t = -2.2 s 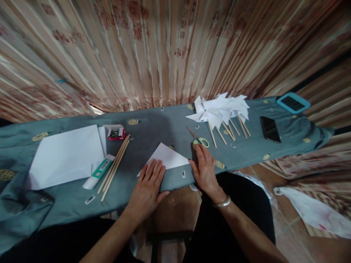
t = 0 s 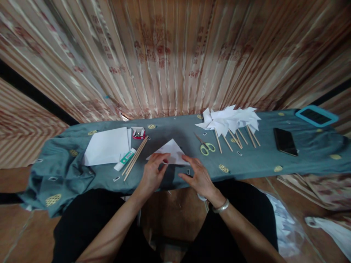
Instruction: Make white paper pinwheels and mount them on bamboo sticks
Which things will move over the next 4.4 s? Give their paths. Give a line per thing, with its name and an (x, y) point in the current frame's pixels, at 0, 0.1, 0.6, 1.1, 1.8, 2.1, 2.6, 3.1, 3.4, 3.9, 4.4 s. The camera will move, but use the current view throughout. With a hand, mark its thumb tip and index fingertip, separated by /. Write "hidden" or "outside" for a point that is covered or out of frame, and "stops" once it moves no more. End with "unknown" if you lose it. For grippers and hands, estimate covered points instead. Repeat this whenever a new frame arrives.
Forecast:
white square paper sheet: (171, 154) (171, 154) (160, 163) (163, 162) (173, 167) (172, 169) (168, 164) (166, 162) (162, 163) stops
left hand: (165, 163)/(171, 156) (167, 163)/(175, 162) (159, 180)/(165, 174) (165, 180)/(170, 176) (158, 174)/(165, 174) (158, 181)/(167, 176) (156, 177)/(162, 170) (156, 177)/(157, 163) (175, 187)/(174, 167) stops
right hand: (182, 171)/(181, 158) (183, 172)/(181, 160) (181, 176)/(177, 176) (175, 185)/(172, 170) (187, 174)/(181, 171) (183, 178)/(174, 173) (175, 163)/(173, 162) (172, 156)/(172, 155) stops

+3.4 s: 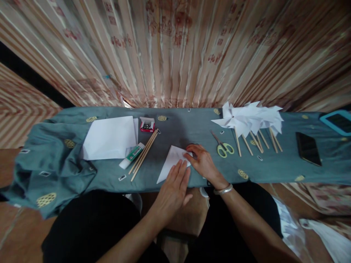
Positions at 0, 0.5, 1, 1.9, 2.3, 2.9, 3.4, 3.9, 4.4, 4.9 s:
white square paper sheet: (174, 162) (174, 161) (173, 161) (178, 160) (178, 160) (177, 159) (179, 152) (186, 157) (173, 149) (170, 138)
green-handled scissors: (222, 146) (222, 146) (222, 146) (222, 146) (222, 146) (222, 146) (222, 146) (222, 146) (220, 144) (216, 158)
left hand: (189, 191)/(191, 169) (188, 191)/(187, 168) (188, 190)/(186, 167) (174, 191)/(175, 171) (158, 202)/(161, 182) (166, 182)/(162, 161) (158, 168)/(148, 151) (171, 155)/(169, 148) (159, 145)/(157, 142) (155, 142)/(152, 140)
right hand: (185, 153)/(185, 154) (185, 153)/(184, 153) (185, 153)/(184, 153) (200, 155)/(205, 144) (205, 154)/(203, 145) (193, 163)/(193, 148) (199, 159)/(196, 157) (202, 156)/(200, 157) (223, 148)/(222, 144) (217, 164)/(217, 158)

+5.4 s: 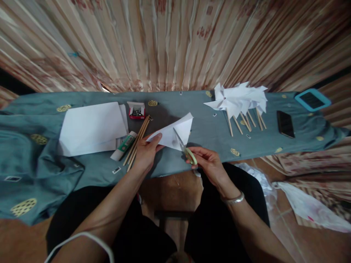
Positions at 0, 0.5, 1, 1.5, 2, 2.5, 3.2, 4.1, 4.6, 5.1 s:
white square paper sheet: (174, 133) (170, 129) (144, 110) (152, 113) (153, 112) (154, 113) (154, 116) (154, 116) (158, 119) (161, 121)
green-handled scissors: (185, 150) (190, 159) (187, 161) (179, 157) (179, 156) stops
left hand: (163, 133)/(161, 133) (157, 129)/(157, 128) (125, 122)/(125, 118) (134, 123)/(135, 121) (136, 123)/(136, 121) (137, 124)/(136, 122) (136, 125)/(136, 121) (137, 126)/(138, 123) (142, 128)/(142, 126) (145, 129)/(144, 127)
right hand: (188, 154)/(186, 151) (196, 162)/(192, 157) (191, 175)/(177, 155) (181, 171)/(170, 153) (180, 170)/(169, 155) (179, 170)/(169, 155) (176, 170)/(169, 156) (174, 167)/(169, 157) stops

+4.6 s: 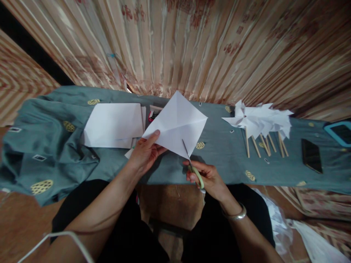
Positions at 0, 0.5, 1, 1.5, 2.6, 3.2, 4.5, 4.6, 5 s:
white square paper sheet: (177, 126) (180, 129) (180, 129) (182, 131) (182, 132) (181, 136) (179, 141) (172, 132) (160, 121)
green-handled scissors: (191, 165) (192, 165) (192, 165) (193, 165) (193, 164) (232, 156) (205, 151) (203, 156) (195, 175)
left hand: (161, 132)/(162, 130) (164, 134)/(164, 131) (165, 135)/(164, 132) (166, 136)/(166, 134) (167, 137)/(167, 134) (165, 133)/(163, 131) (178, 149)/(173, 138) (173, 144)/(168, 136) (164, 135)/(157, 128)
right hand: (188, 176)/(182, 165) (188, 176)/(182, 164) (188, 175)/(185, 163) (188, 174)/(184, 163) (189, 172)/(185, 165) (227, 165)/(218, 155) (194, 158)/(195, 151) (195, 162)/(192, 157) (192, 189)/(186, 181)

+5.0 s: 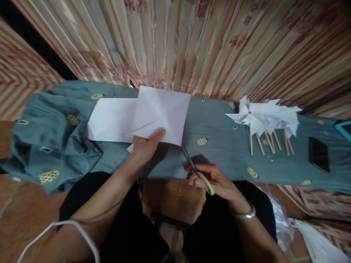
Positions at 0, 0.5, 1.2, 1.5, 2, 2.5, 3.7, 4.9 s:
white square paper sheet: (162, 115) (172, 122) (174, 124) (173, 124) (172, 124) (173, 124) (178, 130) (179, 132)
left hand: (165, 130)/(159, 122) (173, 136)/(165, 123) (174, 138)/(168, 126) (175, 138)/(167, 123) (174, 137)/(167, 125) (173, 137)/(166, 125) (176, 143)/(171, 130) (178, 146)/(172, 131)
right hand: (192, 183)/(187, 176) (189, 179)/(185, 174) (190, 181)/(185, 174) (190, 180)/(186, 174) (189, 180)/(186, 174) (188, 181)/(186, 174) (187, 177)/(185, 171) (187, 176)/(183, 171)

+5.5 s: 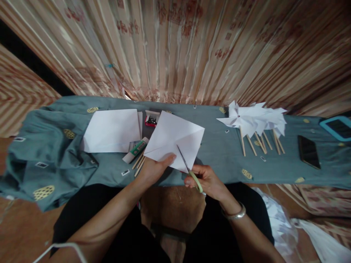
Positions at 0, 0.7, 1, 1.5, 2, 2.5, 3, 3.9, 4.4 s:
white square paper sheet: (174, 141) (174, 141) (166, 134) (180, 139) (195, 145) (173, 136) (164, 128) (169, 132) (168, 132)
green-handled scissors: (190, 171) (190, 171) (197, 174) (224, 151) (223, 146) (207, 158) (195, 175) (193, 174) (191, 173)
left hand: (175, 155)/(170, 145) (174, 155)/(168, 141) (166, 146)/(160, 135) unknown
right hand: (182, 184)/(179, 178) (182, 183)/(182, 180) (197, 191)/(192, 183) (216, 156)/(212, 150) (211, 150)/(212, 148) (203, 158)/(196, 157) (196, 187)/(184, 180) (190, 186)/(182, 179) (188, 187)/(183, 180)

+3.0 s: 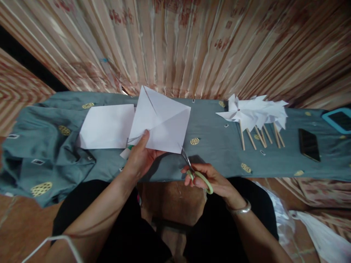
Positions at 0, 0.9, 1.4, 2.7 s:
white square paper sheet: (161, 123) (166, 127) (165, 126) (169, 131)
left hand: (150, 129)/(158, 126) (156, 134)/(163, 132) (154, 133)/(162, 131) (158, 138)/(165, 134)
right hand: (193, 182)/(182, 175) (187, 180)/(180, 174) (185, 181)/(180, 174) (184, 181)/(181, 172)

